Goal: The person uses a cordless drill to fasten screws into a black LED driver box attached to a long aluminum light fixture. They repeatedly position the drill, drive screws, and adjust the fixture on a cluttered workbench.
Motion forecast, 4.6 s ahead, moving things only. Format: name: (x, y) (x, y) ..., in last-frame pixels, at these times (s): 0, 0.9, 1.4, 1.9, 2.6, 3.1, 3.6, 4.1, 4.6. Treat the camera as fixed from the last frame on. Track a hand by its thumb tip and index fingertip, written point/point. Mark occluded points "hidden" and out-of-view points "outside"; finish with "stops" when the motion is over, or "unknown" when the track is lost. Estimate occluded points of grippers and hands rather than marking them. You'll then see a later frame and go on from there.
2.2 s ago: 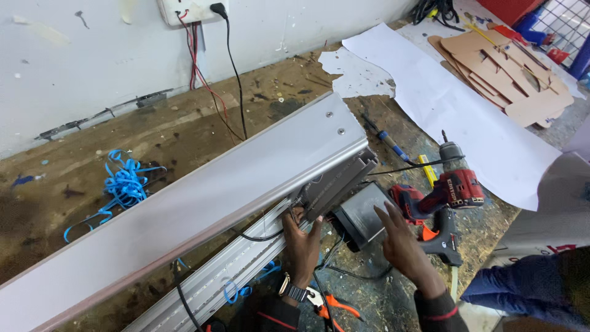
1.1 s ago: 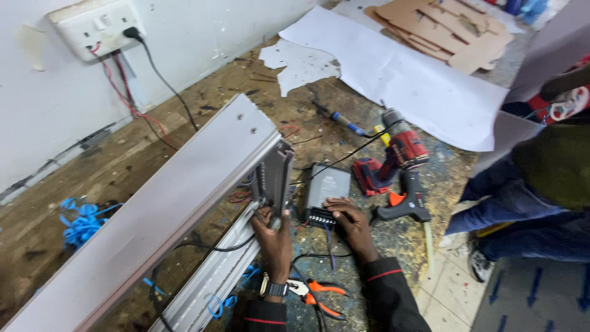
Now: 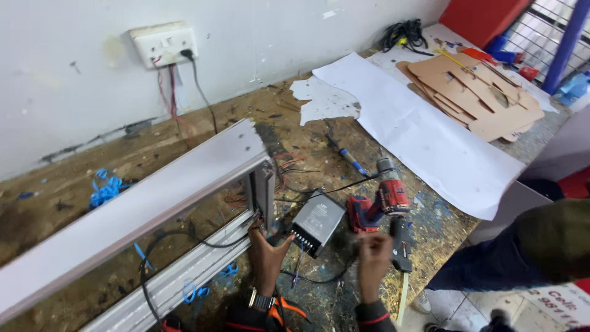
red cordless drill: (383, 197) (386, 233) (347, 254) (335, 260) (339, 260) (359, 270) (397, 182) stops
left hand: (293, 235)/(262, 219) (291, 230)/(266, 216) (290, 231)/(267, 217) (287, 229)/(267, 220) (285, 228)/(267, 218) (279, 227)/(268, 226) stops
right hand: (363, 235)/(368, 234) (373, 228)/(377, 229) (332, 249)/(340, 253) (322, 258)/(335, 265) (328, 257)/(336, 264) (345, 259)/(351, 260) (383, 181)/(388, 179) (384, 213)/(396, 217) (316, 247)/(311, 238)

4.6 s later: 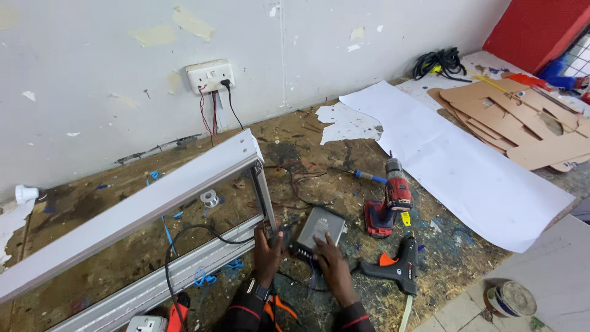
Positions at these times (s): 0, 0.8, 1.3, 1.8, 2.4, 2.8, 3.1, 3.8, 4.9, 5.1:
red cordless drill: (391, 198) (391, 198) (391, 198) (394, 197) (376, 283) (355, 288) (351, 287) (347, 292) (348, 284) (346, 284)
left hand: (280, 232)/(270, 223) (305, 244)/(274, 222) (307, 246)/(271, 219) stops
right hand: (314, 256)/(311, 247) (313, 256)/(313, 249) (319, 250)/(315, 246) (377, 192)/(387, 188) (362, 279)/(364, 284) (339, 281)/(346, 291) (340, 284)/(348, 296) (339, 279)/(344, 287) (326, 274)/(338, 283) (324, 274)/(338, 285)

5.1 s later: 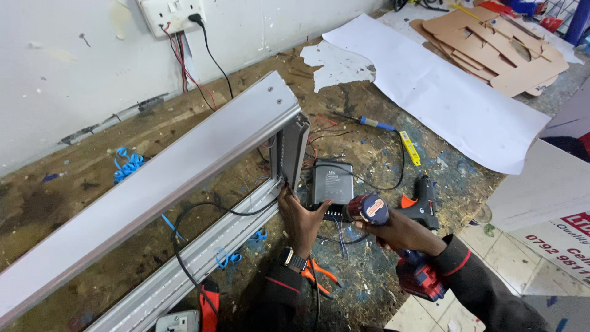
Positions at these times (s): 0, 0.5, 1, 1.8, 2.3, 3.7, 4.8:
red cordless drill: (389, 233) (387, 233) (386, 233) (385, 240) (376, 241) (377, 241) (372, 237)
right hand: (358, 227)/(373, 235) (372, 231)/(381, 238) (368, 231)/(384, 240) (364, 234)/(373, 234) (362, 235)/(368, 236) (359, 236)/(372, 240) (353, 232)/(363, 236)

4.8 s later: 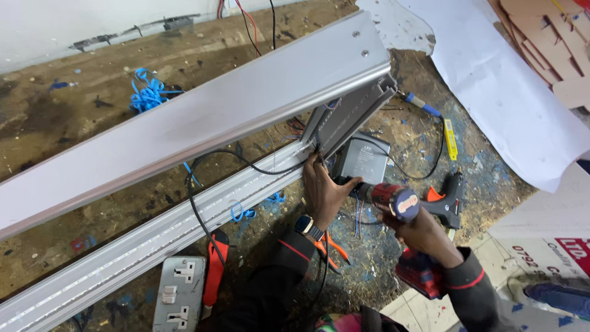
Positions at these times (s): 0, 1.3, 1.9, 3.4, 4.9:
red cordless drill: (406, 226) (447, 215) (445, 135) stops
right hand: (379, 215)/(389, 221) (430, 205)/(432, 191) (421, 131)/(438, 120) (353, 202)/(356, 198) (357, 198)/(357, 196)

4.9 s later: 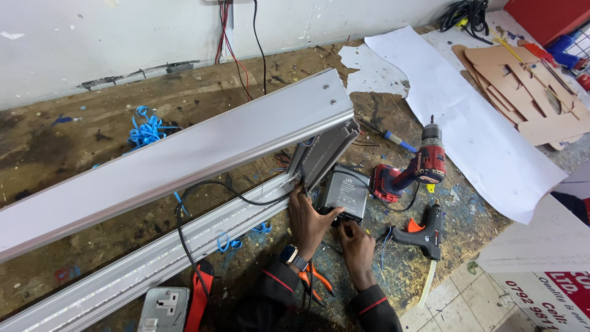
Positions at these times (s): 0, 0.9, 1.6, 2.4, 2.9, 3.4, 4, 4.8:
right hand: (341, 227)/(341, 226) (340, 227)/(342, 229) (336, 228)/(337, 231) (338, 225)/(337, 223) (341, 244)/(342, 238) (340, 243)/(340, 240) (340, 228)/(341, 226) (341, 228)/(342, 222)

